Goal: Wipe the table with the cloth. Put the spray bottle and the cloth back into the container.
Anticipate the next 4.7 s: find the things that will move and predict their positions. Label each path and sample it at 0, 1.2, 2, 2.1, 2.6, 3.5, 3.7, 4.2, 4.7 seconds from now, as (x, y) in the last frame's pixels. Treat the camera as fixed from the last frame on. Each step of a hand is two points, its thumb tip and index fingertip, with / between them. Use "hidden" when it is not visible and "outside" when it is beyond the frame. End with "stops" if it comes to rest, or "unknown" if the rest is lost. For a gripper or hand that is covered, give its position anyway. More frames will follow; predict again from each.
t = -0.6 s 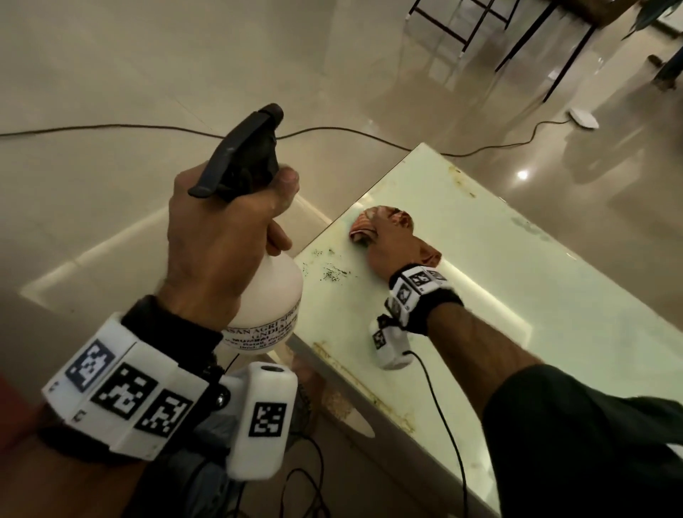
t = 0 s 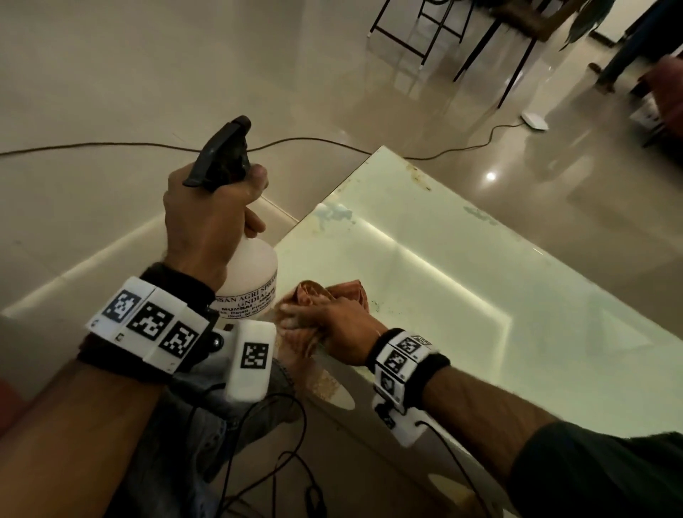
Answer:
white spray bottle with black nozzle: (237, 235) (254, 238) (444, 453) (498, 513) outside hidden hidden hidden outside
orange striped cloth: (320, 302) (329, 319) (519, 511) outside outside hidden hidden hidden outside
left hand: (264, 165)/(259, 161) (280, 172)/(274, 174) (513, 387)/(516, 379) (578, 443)/(596, 436) outside unknown
right hand: (309, 334)/(277, 316) (307, 349)/(299, 314) outside/(502, 498) outside outside unknown

